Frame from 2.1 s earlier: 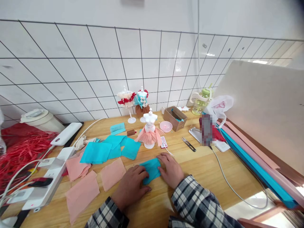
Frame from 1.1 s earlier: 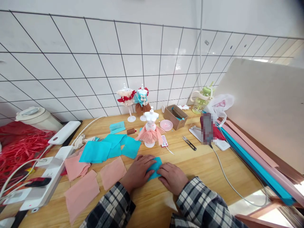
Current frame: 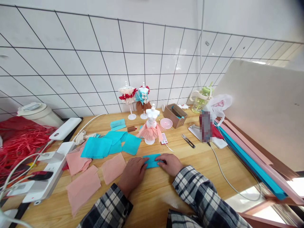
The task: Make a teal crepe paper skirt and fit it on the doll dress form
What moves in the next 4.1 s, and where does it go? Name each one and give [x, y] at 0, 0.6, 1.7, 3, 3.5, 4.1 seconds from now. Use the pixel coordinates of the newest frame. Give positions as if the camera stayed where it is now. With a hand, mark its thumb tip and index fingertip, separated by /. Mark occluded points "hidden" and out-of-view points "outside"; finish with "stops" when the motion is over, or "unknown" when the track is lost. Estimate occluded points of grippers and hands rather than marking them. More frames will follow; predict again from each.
left hand: [146, 165]/[149, 162] [150, 168]/[152, 169] [148, 158]/[148, 150] [162, 178]/[157, 157] [162, 179]/[157, 157] [149, 168]/[147, 161]
right hand: [159, 163]/[155, 161] [160, 162]/[158, 156] [160, 159]/[157, 157] [162, 157]/[159, 150] [164, 168]/[160, 156] [160, 159]/[161, 161]

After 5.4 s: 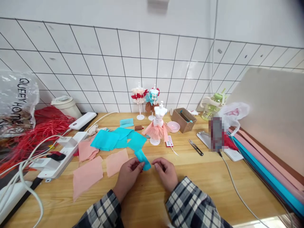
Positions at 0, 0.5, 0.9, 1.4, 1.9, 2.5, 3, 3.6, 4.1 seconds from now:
folded teal crepe paper piece: [143, 160] [140, 147] [137, 142] [141, 143] [142, 141] [138, 147] [144, 152] [143, 151] [142, 149]
white doll dress form with pink skirt: [158, 124] [158, 124] [158, 124] [158, 124] [158, 124] [157, 123] [161, 119] stops
left hand: [145, 162]/[144, 165] [142, 148]/[141, 153] [143, 145]/[142, 146] [147, 148]/[143, 150] [148, 148]/[146, 149] [143, 150]/[141, 152] [147, 155]/[146, 158] [146, 153]/[146, 152] [144, 152]/[144, 153]

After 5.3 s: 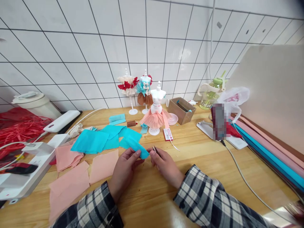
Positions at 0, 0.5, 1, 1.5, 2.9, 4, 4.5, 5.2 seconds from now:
folded teal crepe paper piece: [137, 148] [145, 147] [135, 141] [136, 144] [144, 149] [133, 144] stops
black thread snips: [156, 151] [161, 150] [156, 148] [147, 160] [155, 153] [146, 159] stops
left hand: [141, 152]/[141, 152] [146, 157]/[147, 159] [141, 153]/[139, 154] [143, 153]/[142, 156] [147, 158]/[150, 156] [138, 150]/[137, 150] [141, 152]/[141, 152] [141, 151]/[140, 153]
right hand: [148, 154]/[146, 157] [151, 156]/[151, 155] [156, 148]/[152, 155] [149, 157]/[146, 169] [148, 158]/[152, 158] [149, 156]/[149, 170] [147, 156]/[149, 169] [146, 156]/[149, 168]

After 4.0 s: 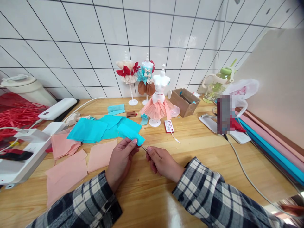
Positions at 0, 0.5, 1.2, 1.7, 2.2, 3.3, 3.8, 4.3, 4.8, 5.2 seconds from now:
folded teal crepe paper piece: [132, 134] [134, 135] [134, 135] [132, 135] [133, 135] [137, 136] [137, 136] [137, 136] [137, 136] [132, 133]
left hand: [137, 140]/[136, 141] [140, 142]/[140, 143] [140, 142]/[140, 143] [140, 142]/[139, 142] [140, 142]/[139, 143] [141, 144]/[141, 144] [141, 144]/[141, 145] [142, 143]/[141, 144] [141, 144]/[141, 144] [138, 141]/[137, 142]

